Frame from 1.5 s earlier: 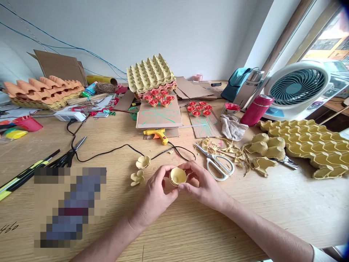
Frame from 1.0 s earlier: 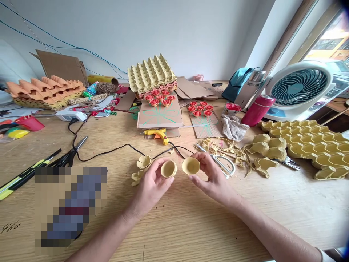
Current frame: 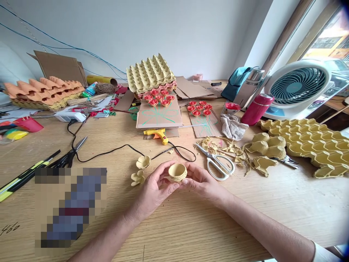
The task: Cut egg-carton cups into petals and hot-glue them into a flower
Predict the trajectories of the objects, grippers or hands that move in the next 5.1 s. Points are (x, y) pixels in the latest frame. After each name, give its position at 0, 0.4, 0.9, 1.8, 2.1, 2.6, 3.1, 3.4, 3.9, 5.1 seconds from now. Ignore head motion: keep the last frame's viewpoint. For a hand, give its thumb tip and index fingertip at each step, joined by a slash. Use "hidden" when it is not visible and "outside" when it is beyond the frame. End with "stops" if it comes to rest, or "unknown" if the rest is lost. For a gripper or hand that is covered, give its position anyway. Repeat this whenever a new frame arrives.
yellow egg-carton cup: (178, 177) (176, 177) (176, 175) (176, 181) (176, 181) (176, 176) (176, 176) (171, 172) (168, 170) (175, 175)
small yellow egg-carton cup: (177, 171) (176, 173) (176, 173) (179, 178) (180, 176) (193, 159) (185, 169) (185, 169) (183, 168) (199, 157)
yellow egg-carton cup: hidden hidden hidden hidden hidden hidden (177, 175) (194, 156) hidden hidden
left hand: (180, 182)/(177, 164) (180, 182)/(173, 170) (179, 180)/(177, 168) (184, 186)/(180, 174) (183, 188)/(180, 175) (178, 184)/(178, 166) (179, 184)/(179, 167) (174, 177)/(173, 162) (173, 175)/(169, 160) (176, 180)/(178, 163)
right hand: (182, 182)/(177, 173) (182, 182)/(178, 171) (184, 179)/(181, 167) (186, 187)/(183, 190) (187, 185)/(184, 187) (197, 170)/(193, 170) (188, 184)/(182, 181) (199, 166)/(195, 166) (191, 176)/(189, 179) (194, 174)/(188, 169)

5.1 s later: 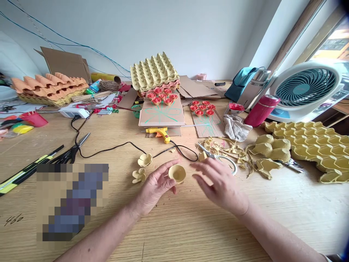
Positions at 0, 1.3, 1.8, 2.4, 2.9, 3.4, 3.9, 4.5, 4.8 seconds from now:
yellow egg-carton cup: (177, 174) (177, 178) (176, 176) (171, 172) (173, 171) (173, 176) (176, 176) (169, 173) (169, 173)
small yellow egg-carton cup: (202, 156) (179, 175) hidden hidden hidden hidden hidden hidden hidden
white-handled scissors: (216, 157) (216, 157) (216, 157) (213, 158) (202, 157) (194, 165) (197, 163) stops
left hand: (178, 179)/(180, 162) (185, 185)/(182, 170) (178, 183)/(181, 167) (165, 167)/(176, 162) (169, 172)/(174, 161) (182, 182)/(176, 164) (183, 183)/(178, 165) (164, 166)/(179, 165) (163, 166)/(179, 165)
right hand: (195, 174)/(190, 169) (190, 185)/(180, 186) (191, 183)/(183, 180) (216, 165)/(221, 162) (205, 166)/(206, 167) (186, 180)/(187, 171) (188, 177)/(190, 170) stops

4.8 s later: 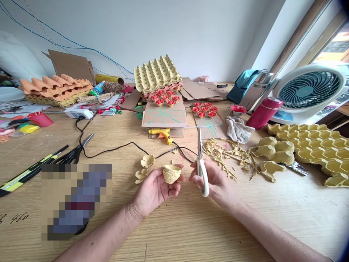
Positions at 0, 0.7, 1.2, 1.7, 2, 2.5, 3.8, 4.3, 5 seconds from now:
yellow egg-carton cup: (172, 174) (179, 182) (176, 179) (171, 178) stops
small yellow egg-carton cup: hidden (184, 178) (200, 159) (195, 167) stops
white-handled scissors: (201, 164) (199, 175) (214, 156) (204, 161) (204, 163) (200, 180) (193, 181) (193, 183) (194, 185)
left hand: (166, 167)/(182, 167) (177, 176)/(185, 180) (172, 170)/(184, 172) (165, 166)/(179, 169) (169, 177)/(181, 168) (164, 167)/(178, 172) (166, 165)/(180, 170) (169, 168)/(181, 170) (168, 169)/(181, 171)
right hand: (192, 177)/(192, 170) (190, 187)/(191, 182) (206, 166)/(208, 165) (207, 168)/(207, 167) (204, 171)/(209, 172) (197, 189)/(201, 184) (194, 191)/(199, 187) (194, 194)/(198, 186) (195, 196)/(200, 188)

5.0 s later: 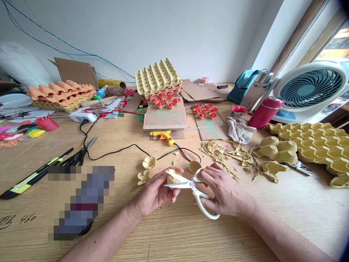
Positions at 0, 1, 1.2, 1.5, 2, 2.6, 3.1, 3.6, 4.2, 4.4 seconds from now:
yellow egg-carton cup: (172, 178) (174, 179) (174, 177) (175, 175) (175, 176) (178, 174) (178, 174) (177, 172) stops
left hand: (169, 170)/(182, 172) (168, 171)/(181, 172) (167, 171)/(179, 169) (169, 174)/(178, 169) (169, 174)/(178, 168) (175, 180)/(179, 166) (176, 180)/(180, 167) (177, 179)/(177, 167) stops
right hand: (196, 197)/(201, 189) (199, 195)/(208, 196) (199, 194)/(206, 193) (199, 195)/(203, 191) (198, 196)/(207, 196) (200, 193)/(205, 189) (200, 195)/(207, 192) (199, 190)/(208, 191) (197, 190)/(203, 186) (197, 189)/(202, 184)

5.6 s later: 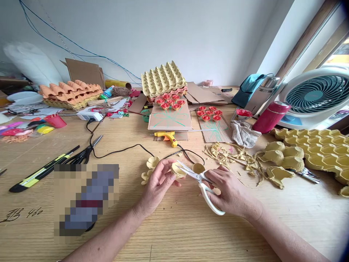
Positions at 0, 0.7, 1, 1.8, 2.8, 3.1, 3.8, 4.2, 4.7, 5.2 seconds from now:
white-handled scissors: (201, 180) (198, 184) (199, 186) (207, 184) (212, 179) (209, 182) (201, 182) (200, 184) (201, 186) (206, 183)
left hand: (178, 173)/(176, 163) (183, 179)/(178, 169) (183, 180)/(178, 170) (179, 176)/(173, 162) (182, 179)/(182, 161) (184, 181)/(182, 163) (181, 179)/(182, 167) (183, 183)/(184, 170) (183, 183)/(185, 171) (176, 174)/(180, 171)
right hand: (202, 189)/(210, 191) (202, 193)/(206, 189) (201, 193)/(210, 194) (203, 191)/(209, 199) (208, 183)/(207, 192) (202, 189)/(209, 195) (205, 192)/(206, 186) (204, 193)/(205, 186) (203, 193)/(210, 194) (202, 190)/(209, 196)

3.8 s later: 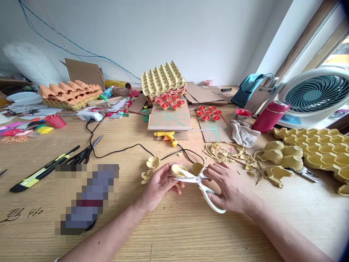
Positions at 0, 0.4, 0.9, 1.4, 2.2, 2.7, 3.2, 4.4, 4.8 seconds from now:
white-handled scissors: (201, 181) (200, 184) (201, 185) (206, 182) (210, 177) (199, 183) (199, 186) (200, 185) (202, 182)
left hand: (181, 178)/(182, 166) (183, 182)/(184, 170) (183, 182)/(185, 171) (175, 173)/(180, 171) (175, 175)/(177, 167) (179, 179)/(181, 170) (181, 181)/(183, 172) stops
right hand: (205, 191)/(205, 185) (203, 192)/(205, 185) (203, 192)/(210, 193) (201, 189)/(209, 195) (203, 180)/(208, 187) (203, 192)/(205, 189) (202, 195)/(207, 193) (203, 193)/(208, 191) (204, 188)/(211, 192)

